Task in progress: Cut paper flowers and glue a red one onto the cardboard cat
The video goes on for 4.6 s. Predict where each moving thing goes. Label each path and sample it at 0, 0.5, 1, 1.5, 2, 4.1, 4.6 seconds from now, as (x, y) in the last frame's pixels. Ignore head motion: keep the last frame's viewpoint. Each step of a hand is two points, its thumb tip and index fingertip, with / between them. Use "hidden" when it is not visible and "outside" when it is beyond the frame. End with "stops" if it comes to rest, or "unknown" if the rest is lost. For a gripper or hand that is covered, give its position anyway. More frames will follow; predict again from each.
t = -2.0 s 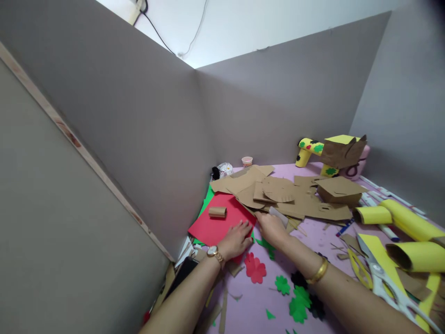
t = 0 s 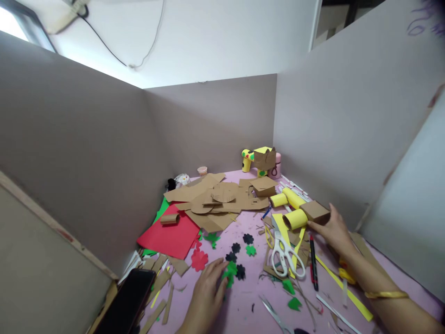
cardboard cat with plain yellow tube body: (301, 209) (311, 203) (276, 199) (236, 189) (227, 191) stops
red paper flower: (200, 260) (200, 260) (200, 260) (200, 260) (200, 260) (231, 207) (232, 207)
pile of brown cardboard scraps: (216, 199) (216, 199) (213, 199) (203, 197) hidden (203, 196) (203, 196)
left hand: (225, 278)/(229, 264) (208, 264)/(213, 252) (217, 211)/(220, 202) (207, 203)/(205, 199) unknown
right hand: (308, 219)/(330, 203) (317, 207)/(336, 181) (282, 204)/(290, 172) (241, 192)/(237, 173) (229, 201)/(221, 191) (234, 208)/(235, 205) (233, 207)/(233, 204)

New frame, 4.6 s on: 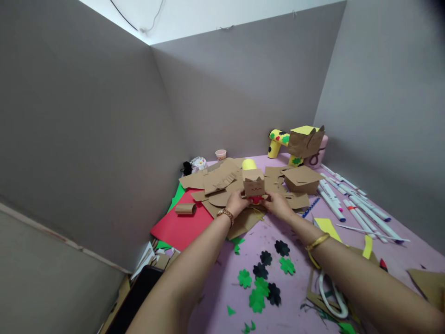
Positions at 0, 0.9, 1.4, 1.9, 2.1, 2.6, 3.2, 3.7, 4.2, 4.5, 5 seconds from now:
red paper flower: (256, 199) (257, 203) (277, 255) (290, 274) (291, 275) (299, 285) (298, 288) (291, 280) (301, 291) (296, 286) (293, 285)
left hand: (252, 194)/(251, 190) (241, 193)/(240, 190) (270, 253)/(270, 265) (293, 287)/(289, 266) (290, 286)/(296, 275) (288, 287)/(287, 268) (292, 299)/(303, 298) (286, 277)/(286, 276) (295, 299)/(304, 304) (296, 290)/(295, 297) (291, 285)/(292, 299)
right hand: (259, 200)/(258, 195) (260, 207)/(259, 204) (285, 263)/(292, 275) (301, 278)/(300, 291) (301, 277)/(299, 289) (301, 280)/(304, 296) (300, 281)/(302, 305) (297, 286)/(297, 306) (300, 282)/(302, 300) stops

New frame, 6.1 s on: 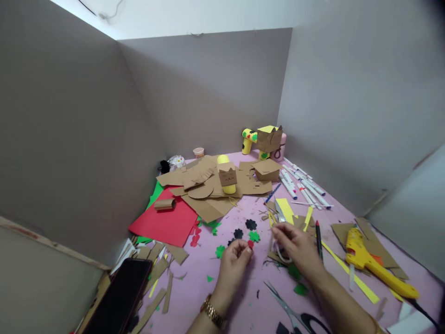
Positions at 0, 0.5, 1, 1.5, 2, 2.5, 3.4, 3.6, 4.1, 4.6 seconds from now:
red paper flower: (250, 245) (231, 231) (235, 235) (234, 237) (239, 241) (241, 242) stops
black-handled scissors: (295, 314) (300, 326) (275, 287) (253, 253) (254, 261) stops
left hand: (253, 247)/(251, 253) (235, 235)/(233, 238) (237, 239)/(234, 240) (236, 238)/(234, 242) (242, 242)/(241, 246) (245, 245)/(244, 248) stops
right hand: (275, 230)/(274, 236) (303, 295)/(302, 301) unknown

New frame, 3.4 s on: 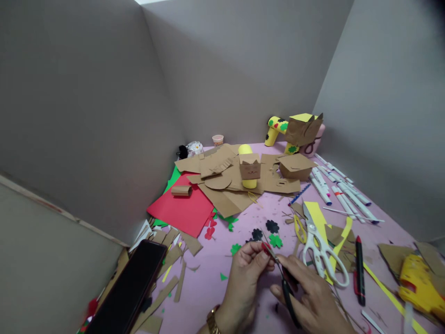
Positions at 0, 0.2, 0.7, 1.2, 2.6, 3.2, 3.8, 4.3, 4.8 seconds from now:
red paper flower: (266, 247) (265, 246) (265, 247) (267, 246) (267, 247) (267, 250) (265, 253) (263, 258) (260, 256)
left hand: (271, 252)/(270, 255) (270, 252)/(268, 254) (269, 250)/(268, 254) (271, 251)/(268, 255) (267, 248)/(267, 258) (268, 250)/(266, 260) (264, 254)/(263, 260) (263, 259)/(262, 264) (262, 257)/(259, 262)
right hand: (277, 284)/(272, 262) (277, 284)/(272, 263) (275, 288)/(268, 267) (275, 289)/(269, 265) (275, 289)/(265, 269) (276, 291)/(266, 271) (278, 294)/(270, 281) (278, 302)/(280, 302) (278, 301)/(280, 304)

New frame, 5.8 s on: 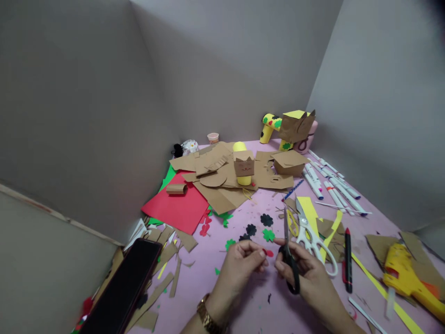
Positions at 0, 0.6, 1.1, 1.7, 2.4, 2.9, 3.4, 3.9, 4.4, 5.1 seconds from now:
red paper flower: (268, 253) (272, 254) (278, 260) (259, 249) (265, 257) (264, 255) (264, 254) (260, 255) stops
black-handled scissors: (289, 255) (292, 250) (293, 254) (279, 278) (277, 281) stops
left hand: (268, 251)/(267, 258) (272, 253)/(271, 261) (278, 263)/(280, 261) (261, 251)/(259, 254) (269, 260)/(265, 260) (268, 257)/(264, 258) (267, 258)/(266, 262) (264, 257)/(261, 257) (266, 257)/(264, 263) (264, 259)/(262, 261)
right hand: (273, 263)/(272, 243) (276, 255)/(278, 239) (275, 263)/(278, 244) (269, 289)/(263, 262) (271, 287)/(265, 260) (274, 286)/(267, 261) (276, 287)/(267, 264) (273, 291)/(265, 267) (271, 292)/(263, 268) (273, 297)/(263, 273)

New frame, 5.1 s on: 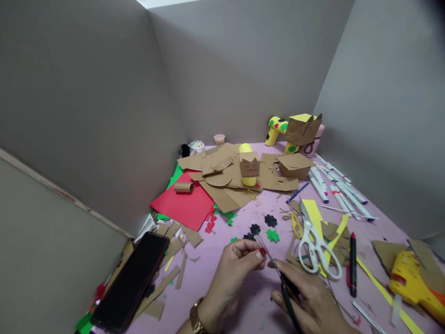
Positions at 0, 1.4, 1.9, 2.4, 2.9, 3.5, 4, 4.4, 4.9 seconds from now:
red paper flower: (262, 252) (264, 252) (266, 255) (262, 250) (261, 253) (258, 253) (258, 253) (259, 248) (258, 229)
black-handled scissors: (281, 279) (282, 280) (283, 282) (283, 280) (282, 277) (282, 278) (281, 278) (284, 261) (281, 255)
left hand: (268, 255)/(266, 257) (266, 252)/(264, 256) (268, 253)/(268, 260) (266, 250)/(264, 253) (264, 253)/(265, 257) (264, 254)/(266, 258) (263, 254)/(266, 257) (262, 248)/(261, 252) (258, 228)/(258, 229)
right hand: (276, 292)/(267, 269) (279, 291)/(271, 269) (280, 292)/(273, 270) (278, 292)/(271, 268) (279, 290)/(268, 264) (279, 290)/(268, 267) (281, 288)/(268, 266) (286, 272)/(274, 257) (289, 255)/(282, 263)

